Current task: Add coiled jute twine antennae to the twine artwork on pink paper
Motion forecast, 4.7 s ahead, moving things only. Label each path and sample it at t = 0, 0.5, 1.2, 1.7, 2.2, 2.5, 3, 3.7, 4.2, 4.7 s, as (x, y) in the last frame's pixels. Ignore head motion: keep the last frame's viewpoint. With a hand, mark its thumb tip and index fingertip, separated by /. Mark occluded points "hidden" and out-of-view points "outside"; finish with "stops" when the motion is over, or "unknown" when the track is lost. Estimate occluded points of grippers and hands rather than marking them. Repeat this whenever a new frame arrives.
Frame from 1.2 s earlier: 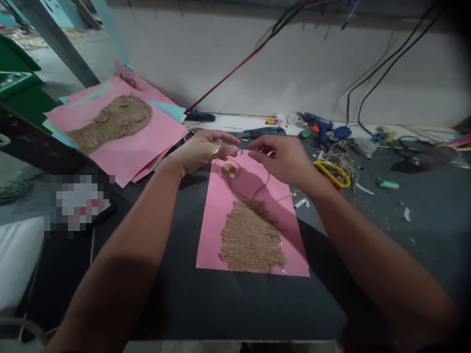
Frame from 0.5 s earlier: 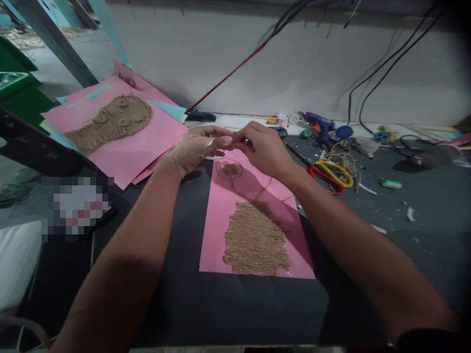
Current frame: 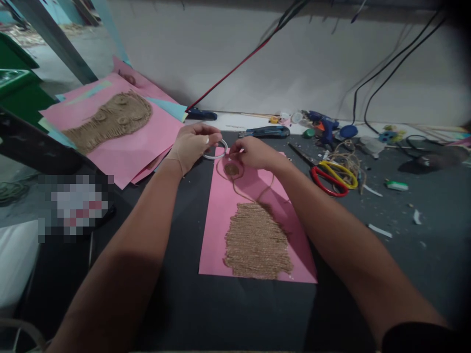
left hand: (221, 137)/(219, 136) (216, 132)/(214, 132) (217, 134)/(215, 134) (205, 130)/(206, 134) stops

